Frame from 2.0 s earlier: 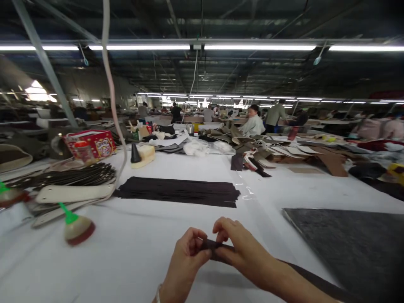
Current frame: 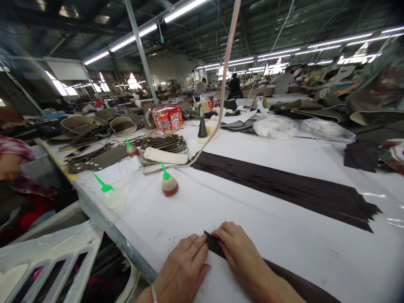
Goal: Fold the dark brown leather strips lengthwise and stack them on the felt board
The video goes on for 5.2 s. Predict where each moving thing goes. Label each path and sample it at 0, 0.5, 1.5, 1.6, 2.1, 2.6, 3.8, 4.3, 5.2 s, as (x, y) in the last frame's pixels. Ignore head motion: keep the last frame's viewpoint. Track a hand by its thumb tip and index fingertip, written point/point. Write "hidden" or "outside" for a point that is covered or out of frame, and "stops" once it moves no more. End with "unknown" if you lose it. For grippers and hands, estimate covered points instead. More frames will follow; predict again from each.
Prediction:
dark brown leather strip: (287, 277) (285, 276) (280, 273) (279, 272) (302, 285) (324, 295) (320, 293) (333, 299) outside
left hand: (204, 261)/(210, 247) (204, 262)/(209, 245) (195, 259)/(205, 244) (195, 259)/(204, 243) (207, 243)/(215, 247) (207, 245)/(220, 242) (203, 246)/(222, 239) (204, 250)/(226, 242) (211, 247)/(237, 246)
right hand: (223, 240)/(211, 239) (222, 244)/(210, 240) (223, 250)/(207, 237) (224, 250)/(206, 237) (227, 247)/(213, 233) (234, 247)/(229, 252) (249, 257)/(240, 259) (250, 263)/(240, 259) (286, 284)/(274, 281)

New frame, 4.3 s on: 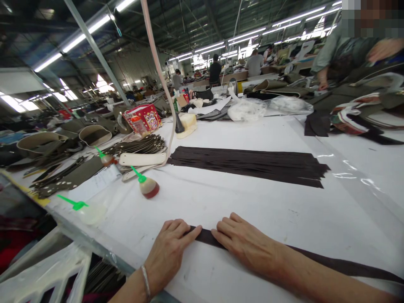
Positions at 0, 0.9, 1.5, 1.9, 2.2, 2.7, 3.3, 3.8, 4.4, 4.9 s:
dark brown leather strip: (287, 251) (311, 255) (331, 259) (327, 271) (319, 270) (352, 280) (327, 282) (321, 284) (310, 277) (310, 277)
left hand: (184, 240)/(203, 227) (188, 236)/(212, 229) (225, 253)/(244, 238) (221, 254)/(247, 240) (200, 242)/(224, 233) (234, 249)/(239, 228) (189, 218)/(202, 210) (229, 240)/(244, 229) (227, 249)/(251, 237) (239, 248)/(262, 238)
right hand: (224, 240)/(216, 239) (254, 249)/(243, 250) (275, 255)/(267, 256) (308, 263)/(299, 269) (288, 258)/(285, 266) (274, 251)/(271, 256) (281, 252)/(266, 248) (274, 251)/(264, 247) (286, 262)/(279, 262) (298, 269)/(284, 262)

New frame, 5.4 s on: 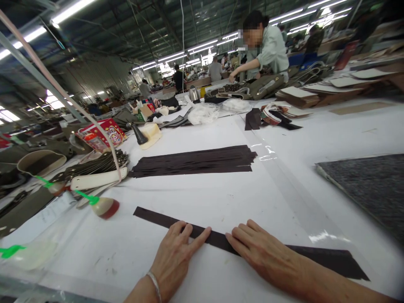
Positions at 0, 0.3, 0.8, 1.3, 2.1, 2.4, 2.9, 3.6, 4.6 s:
dark brown leather strip: (227, 243) (227, 243) (237, 247) (241, 248) (236, 247) (238, 248) (228, 244) (225, 243) (229, 244)
left hand: (182, 243)/(209, 227) (203, 241)/(221, 227) (218, 252)/(236, 236) (218, 252)/(240, 237) (220, 255)/(255, 243) (230, 253)/(257, 243) (252, 257)/(272, 250) (250, 260)/(275, 249) (286, 292)/(297, 276)
right hand: (242, 244)/(230, 246) (244, 246)/(235, 246) (260, 252)/(250, 251) (269, 248)/(259, 253) (294, 264)/(276, 258) (301, 263)/(285, 262) (303, 265)/(292, 265) (309, 273)/(293, 265) (309, 259)/(312, 273)

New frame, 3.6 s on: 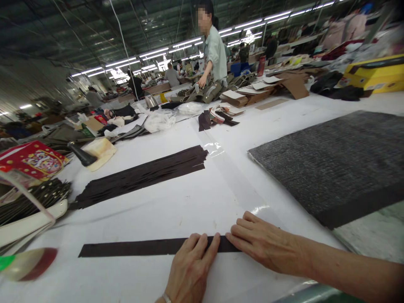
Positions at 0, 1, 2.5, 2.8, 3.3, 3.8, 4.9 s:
dark brown leather strip: (177, 247) (180, 246) (175, 240) (176, 240) (169, 241) (184, 241) (193, 245)
left hand: (200, 253)/(218, 233) (223, 267)/(232, 249) (222, 265)/(221, 239) (225, 263)/(225, 237) (229, 258)/(235, 237) (228, 259)/(236, 239) (246, 262)/(255, 243)
right hand: (241, 243)/(231, 241) (242, 231)/(244, 241) (245, 243)/(241, 245) (251, 247)/(244, 245) (269, 247)/(260, 246) (286, 253)/(269, 246) (312, 248)/(278, 230)

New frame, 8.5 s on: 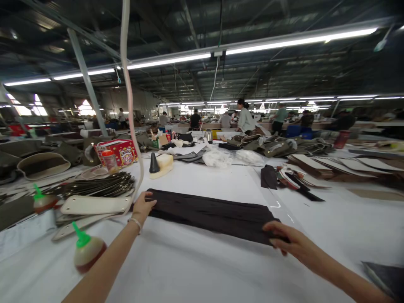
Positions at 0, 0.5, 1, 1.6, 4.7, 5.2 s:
dark brown leather strip: (205, 217) (193, 212) hidden hidden hidden hidden
right hand: (271, 240)/(263, 234) (268, 225)/(267, 217) unknown

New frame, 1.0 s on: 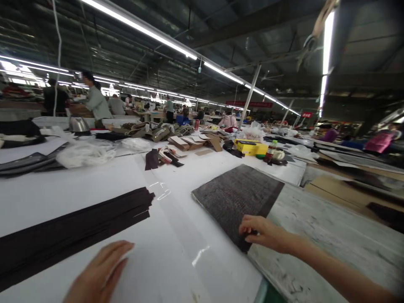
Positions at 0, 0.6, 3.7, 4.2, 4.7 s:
dark brown leather strip: (266, 209) (275, 207) hidden outside outside
right hand: (249, 237)/(243, 236) (255, 255)/(249, 246) unknown

